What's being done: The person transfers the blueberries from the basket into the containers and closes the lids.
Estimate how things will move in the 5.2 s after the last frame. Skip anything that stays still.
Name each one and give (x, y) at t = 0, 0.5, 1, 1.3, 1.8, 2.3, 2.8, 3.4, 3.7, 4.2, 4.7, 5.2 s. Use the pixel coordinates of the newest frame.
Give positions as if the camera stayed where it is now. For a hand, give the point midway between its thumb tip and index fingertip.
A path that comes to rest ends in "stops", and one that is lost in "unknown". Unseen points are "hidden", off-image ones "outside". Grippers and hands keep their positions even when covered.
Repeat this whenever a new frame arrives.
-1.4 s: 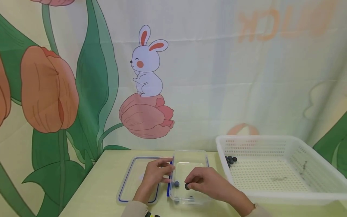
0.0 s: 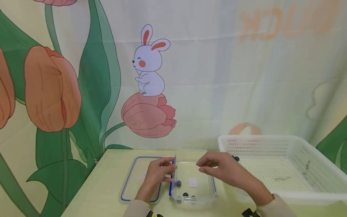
blueberry: (236, 159) (236, 159) (236, 159) (236, 159) (236, 159) (236, 159) (237, 158) (240, 162) (238, 157) (235, 147) (231, 139) (224, 140)
right hand: (197, 164) (210, 146) (218, 140) (221, 141) (227, 143) (232, 151) (233, 155) (235, 157) (232, 153) (229, 143) (227, 136) (221, 137)

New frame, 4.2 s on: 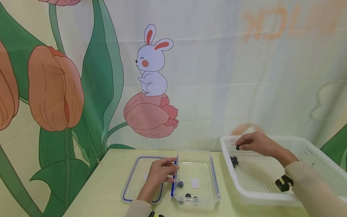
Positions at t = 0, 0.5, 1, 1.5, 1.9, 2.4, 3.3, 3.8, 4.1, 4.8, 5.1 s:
blueberry: (238, 148) (235, 140) (228, 141) (218, 151) (212, 160) (204, 167) (199, 179) (199, 188) (199, 192) (197, 184) (197, 184)
right hand: (232, 144) (231, 137) (224, 138) (215, 147) (209, 156) (203, 162) (197, 173) (196, 181) (196, 185) (199, 176) (208, 164)

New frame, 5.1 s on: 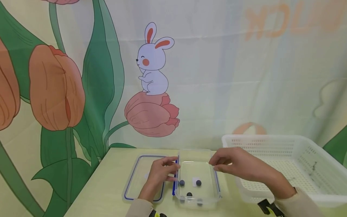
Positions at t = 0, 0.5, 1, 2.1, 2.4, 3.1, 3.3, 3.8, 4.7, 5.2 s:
blueberry: (238, 161) (238, 161) (238, 161) (241, 163) (242, 163) (235, 143) (232, 142) (224, 148) (207, 172) (197, 189)
right hand: (209, 163) (222, 145) (230, 142) (234, 159) (235, 159) (229, 140) (227, 139) (220, 145) (204, 168) (195, 183)

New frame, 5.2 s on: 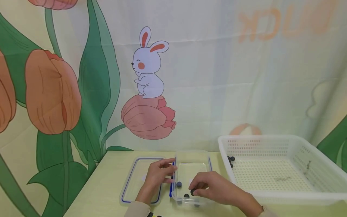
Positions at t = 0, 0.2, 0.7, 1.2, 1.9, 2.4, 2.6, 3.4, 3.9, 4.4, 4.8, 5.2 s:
blueberry: (193, 192) (192, 194) (185, 202) stops
right hand: (190, 186) (189, 187) (189, 187) (196, 175) (215, 145) (223, 141) (225, 142) (228, 156) (227, 161) (227, 162) (228, 161) (229, 164)

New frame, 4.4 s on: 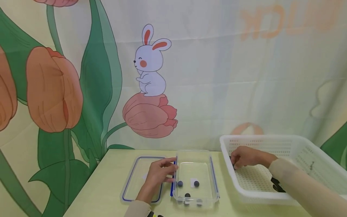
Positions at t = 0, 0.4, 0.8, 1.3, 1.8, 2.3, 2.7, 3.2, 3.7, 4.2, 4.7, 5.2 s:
blueberry: (235, 168) (237, 169) (237, 170) (235, 156) (235, 142) (229, 146) (219, 158) (203, 178) (197, 190) (196, 194) (193, 197) (193, 197)
right hand: (229, 162) (230, 161) (231, 164) (229, 151) (230, 140) (225, 143) (216, 155) (201, 173) (194, 183) (194, 187) (196, 181) (214, 158)

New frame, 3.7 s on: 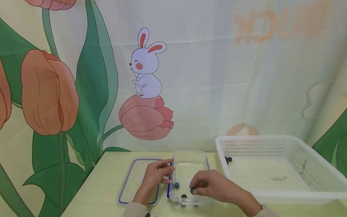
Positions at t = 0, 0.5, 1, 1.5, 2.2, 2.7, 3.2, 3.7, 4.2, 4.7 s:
blueberry: (193, 191) (193, 195) (190, 198) stops
blueberry: (230, 159) (230, 159) (230, 159) (230, 159) (230, 159) (230, 159) (230, 159) (231, 161) (233, 162) (231, 152)
right hand: (190, 184) (190, 188) (192, 182) (210, 158) (224, 143) (225, 146) (226, 154) (227, 158) (228, 158) (226, 149)

